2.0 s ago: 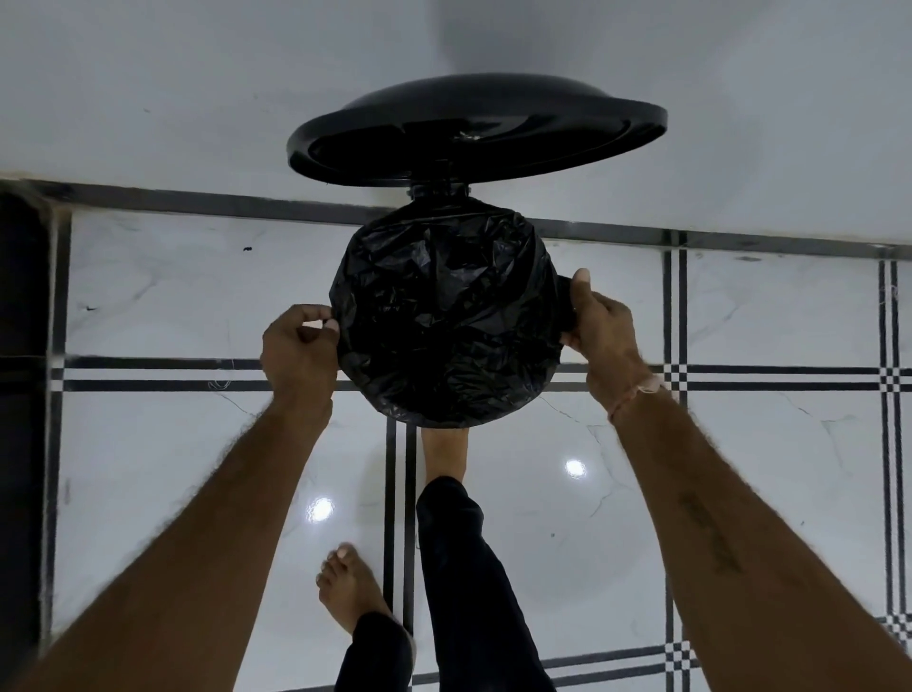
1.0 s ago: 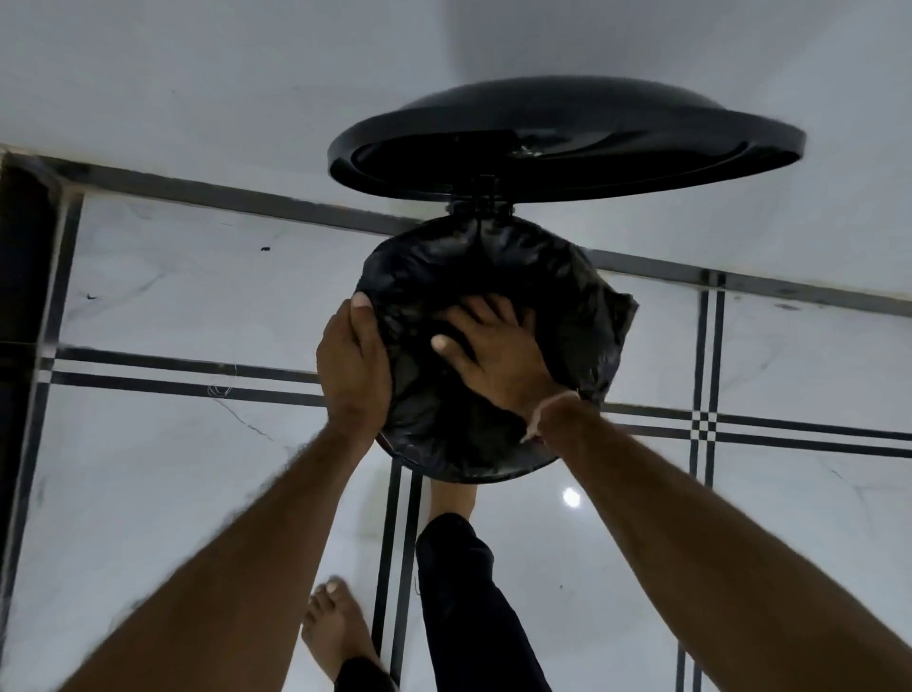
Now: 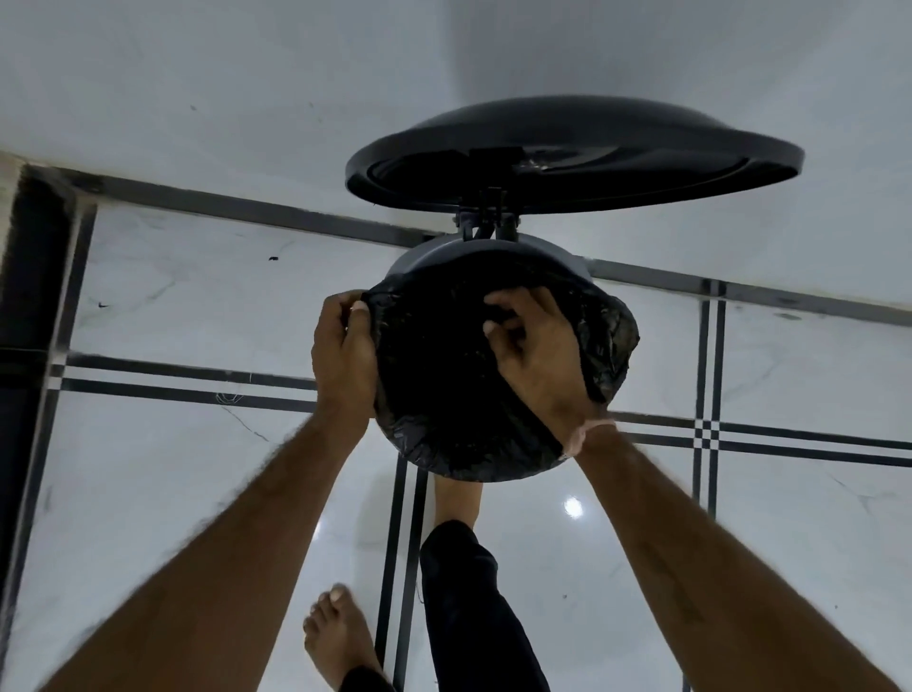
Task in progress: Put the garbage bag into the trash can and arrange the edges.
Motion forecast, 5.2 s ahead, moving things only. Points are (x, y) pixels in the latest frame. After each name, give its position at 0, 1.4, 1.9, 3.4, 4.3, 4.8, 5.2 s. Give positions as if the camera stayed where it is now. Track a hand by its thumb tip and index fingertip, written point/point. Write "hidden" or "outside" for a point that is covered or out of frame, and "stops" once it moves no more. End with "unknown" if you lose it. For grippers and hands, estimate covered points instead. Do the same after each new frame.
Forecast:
left hand: (357, 306)/(371, 305) (386, 266)/(392, 302) (386, 283)/(386, 305) (354, 322)/(395, 339) (369, 315)/(379, 346) (360, 333)/(373, 331) (365, 325)/(351, 323)
right hand: (492, 322)/(490, 291) (582, 256)/(565, 282) (588, 272)/(567, 295) (588, 300)/(572, 323) (605, 327)/(604, 346) (600, 324)/(600, 333) (591, 330)/(594, 329)

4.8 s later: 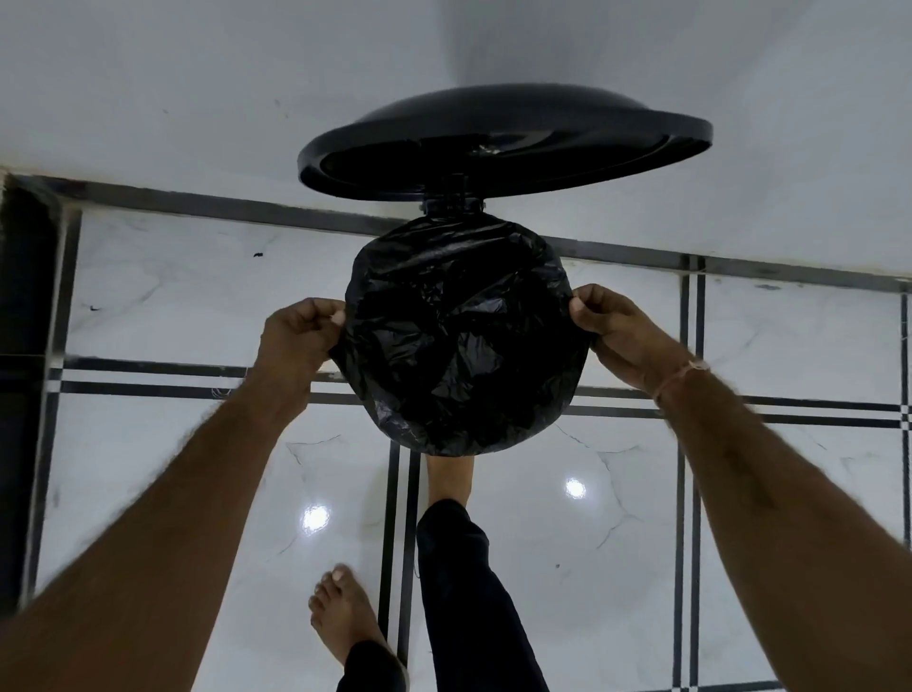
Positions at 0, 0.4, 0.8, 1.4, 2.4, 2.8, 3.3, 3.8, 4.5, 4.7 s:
left hand: (341, 322)/(352, 319) (345, 315)/(332, 313) (335, 327)/(355, 304) (345, 328)/(359, 336) (344, 329)/(355, 338) (345, 329)/(357, 337) (335, 331)/(339, 338) (379, 399)/(395, 394) (352, 345)/(365, 353) (348, 359)/(361, 361)
right hand: (567, 302)/(570, 311) (562, 309)/(566, 308) (568, 308)/(565, 330) (568, 306)/(570, 287) (406, 305)/(397, 304) (420, 359)/(417, 366) (502, 375)/(507, 340) (560, 408)/(534, 402) (571, 342)/(551, 352) (570, 357)/(553, 357)

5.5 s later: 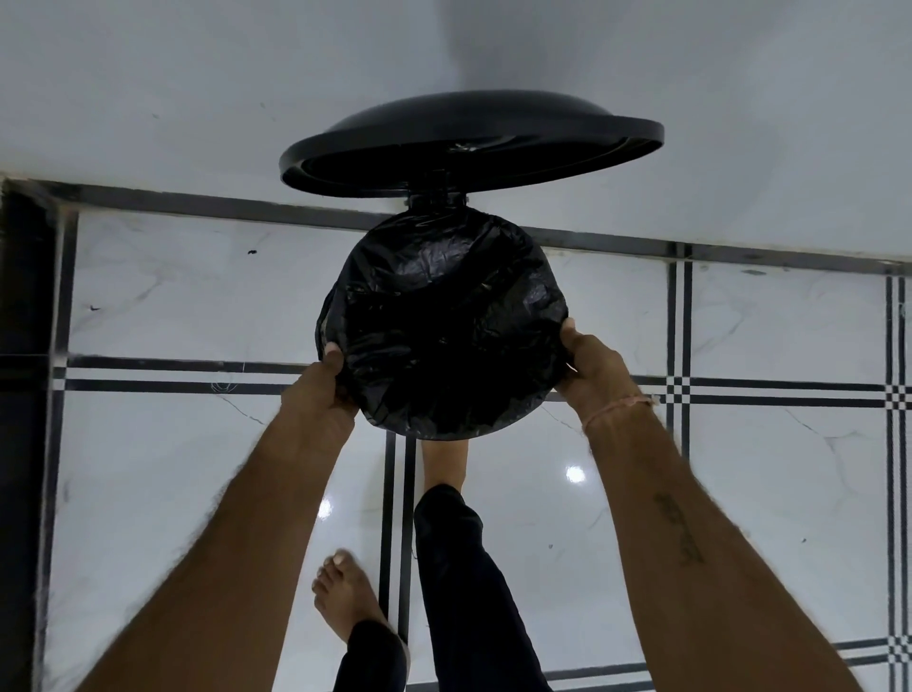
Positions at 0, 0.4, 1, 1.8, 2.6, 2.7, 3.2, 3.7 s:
black round trash can lid: (472, 143) (472, 143) (472, 143) (472, 143) (472, 143) (472, 143) (462, 313) (456, 337)
left hand: (339, 346)/(353, 346) (339, 354)/(336, 357) (344, 353)/(358, 354) (322, 276)/(351, 302) (262, 215)/(309, 222) (222, 169)/(282, 187) (374, 303)/(352, 277) (396, 378)/(337, 330)
right hand: (556, 322)/(547, 333) (564, 337)/(559, 327) (553, 319)/(545, 330) (554, 252)/(534, 283) (657, 186)/(611, 197) (717, 136)/(668, 153) (558, 303)/(567, 272) (514, 366)/(556, 328)

